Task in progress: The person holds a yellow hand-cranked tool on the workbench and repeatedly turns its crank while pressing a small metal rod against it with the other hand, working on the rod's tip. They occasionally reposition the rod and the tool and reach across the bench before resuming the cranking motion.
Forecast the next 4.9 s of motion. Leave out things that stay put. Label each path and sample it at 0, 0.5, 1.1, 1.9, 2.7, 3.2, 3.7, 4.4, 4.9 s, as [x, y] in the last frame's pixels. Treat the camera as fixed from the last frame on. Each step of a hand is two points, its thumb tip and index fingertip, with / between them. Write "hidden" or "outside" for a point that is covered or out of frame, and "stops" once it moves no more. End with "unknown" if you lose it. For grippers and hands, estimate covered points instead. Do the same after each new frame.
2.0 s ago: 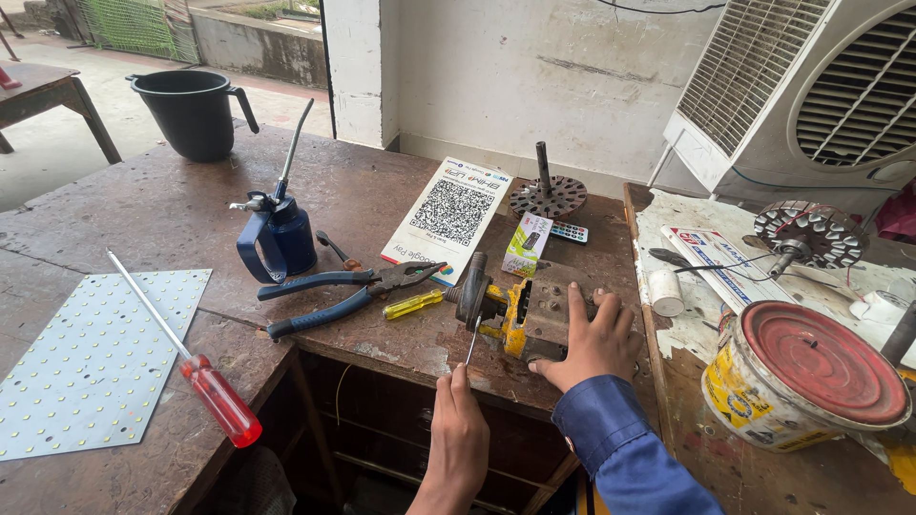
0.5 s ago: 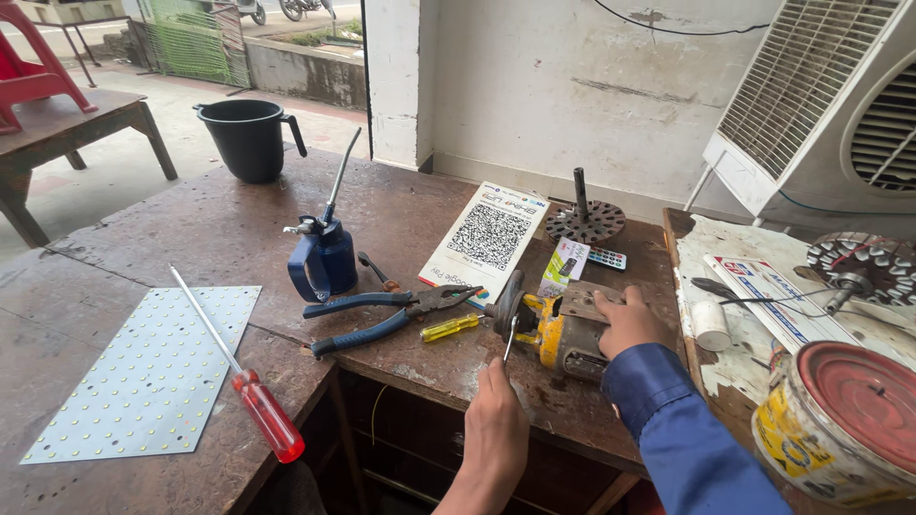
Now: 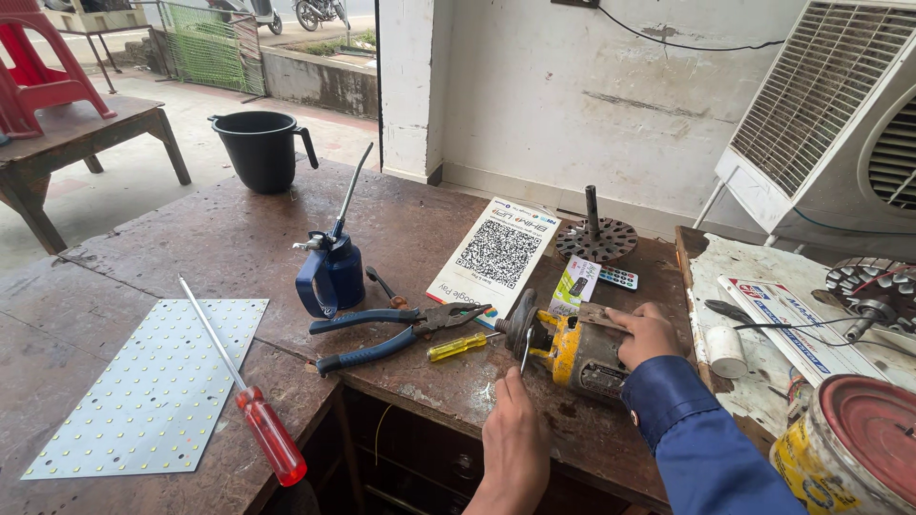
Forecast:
yellow and grey metal machine: [570, 349] [571, 344] [580, 356] [593, 402] [580, 392] [577, 392] [576, 387] [591, 387] [578, 387]
small steel wrench: [525, 353] [529, 338] hidden hidden [499, 430] [505, 423] [509, 407] [492, 411] [478, 413]
left hand: [523, 417]/[509, 370] [520, 412]/[512, 352] [512, 335]/[509, 330] [581, 305]/[560, 288] [489, 458]/[478, 477] [497, 470]/[495, 453] [498, 442]/[497, 430] [566, 288]/[552, 275] [501, 404]/[476, 411]
right hand: [632, 336]/[605, 308] [636, 334]/[609, 306] [635, 369]/[613, 332] [637, 446]/[609, 381] [643, 451]/[614, 382] [640, 448]/[612, 381] [639, 446]/[612, 379] [635, 434]/[614, 374] [637, 444]/[612, 381]

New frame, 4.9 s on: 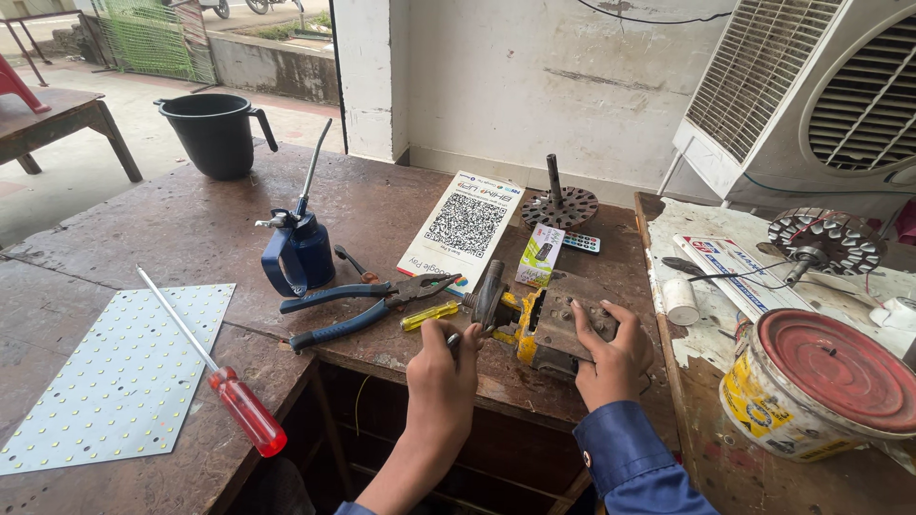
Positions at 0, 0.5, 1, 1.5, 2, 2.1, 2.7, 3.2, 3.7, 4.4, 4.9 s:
yellow and grey metal machine: [542, 322] [541, 321] [539, 320] [539, 322] [542, 320] [544, 320] [557, 325] [560, 322] [564, 312] [557, 303] [553, 292]
small steel wrench: [458, 339] [463, 352] [471, 350] [472, 347] [481, 335] hidden hidden hidden hidden hidden hidden
left hand: [476, 329]/[456, 338] [453, 357]/[445, 369] [466, 365]/[460, 365] [466, 370]/[461, 362] [473, 347]/[467, 335] [484, 322]/[481, 308] [519, 254]/[524, 237] [534, 224]/[525, 249] [542, 196]/[532, 217] [550, 213]/[538, 218] [532, 228]/[529, 226]
right hand: [592, 364]/[569, 313] [593, 362]/[567, 312] [592, 362]/[566, 311] [593, 365]/[565, 315] [592, 363]/[567, 314] [596, 361]/[569, 312] [593, 362]/[566, 315] [594, 357]/[568, 310] [597, 350]/[575, 301] [597, 331]/[576, 294] [593, 321]/[575, 287]

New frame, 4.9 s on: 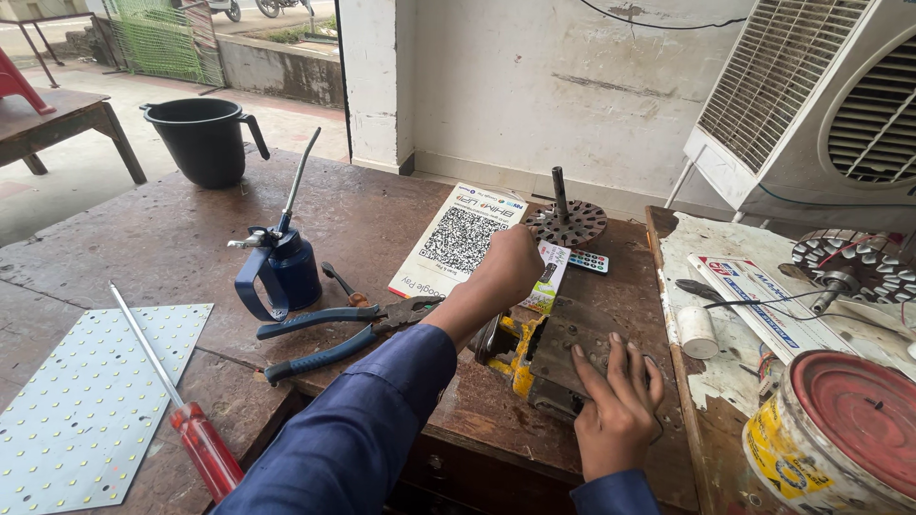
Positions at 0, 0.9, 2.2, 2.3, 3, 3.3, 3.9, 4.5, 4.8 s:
yellow and grey metal machine: [551, 355] [538, 343] [535, 345] [532, 349] [533, 348] [532, 354] [520, 349] stops
small steel wrench: hidden hidden hidden hidden [519, 231] [505, 224] [394, 368] [386, 358] [400, 368]
left hand: [527, 266]/[525, 262] [523, 258]/[524, 260] [532, 237]/[522, 258] [525, 241]/[518, 258] [525, 233]/[528, 246] [515, 231]/[512, 237] [438, 413]/[419, 408] [417, 386]/[416, 373] [406, 386]/[413, 370]
right hand: [602, 393]/[579, 351] [590, 371]/[565, 332] [586, 388]/[563, 351] [584, 393]/[562, 359] [583, 394]/[561, 360] [583, 398]/[560, 365] [579, 399]/[562, 346] [534, 394]/[555, 331] [526, 396]/[576, 329]

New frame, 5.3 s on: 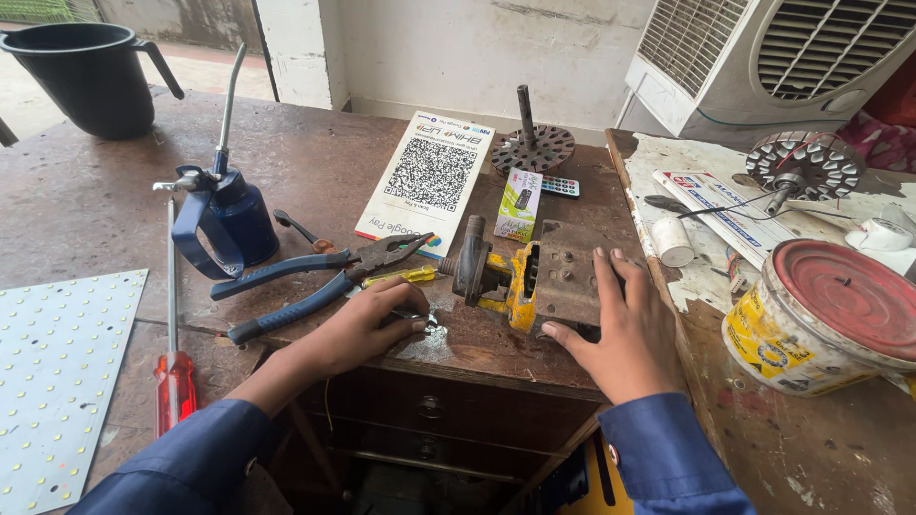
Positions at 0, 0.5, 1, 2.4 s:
small steel wrench: [414, 318] [410, 316] [400, 316] [379, 333]
long red-handled screwdriver: [173, 352] [173, 352] [173, 352] [184, 302]
left hand: [421, 331]/[421, 315] [421, 329]/[423, 315] [410, 330]/[412, 317] [184, 311]/[220, 274]
right hand: [544, 330]/[601, 251] [545, 344]/[603, 237] [533, 346]/[596, 238] [529, 357]/[591, 291]

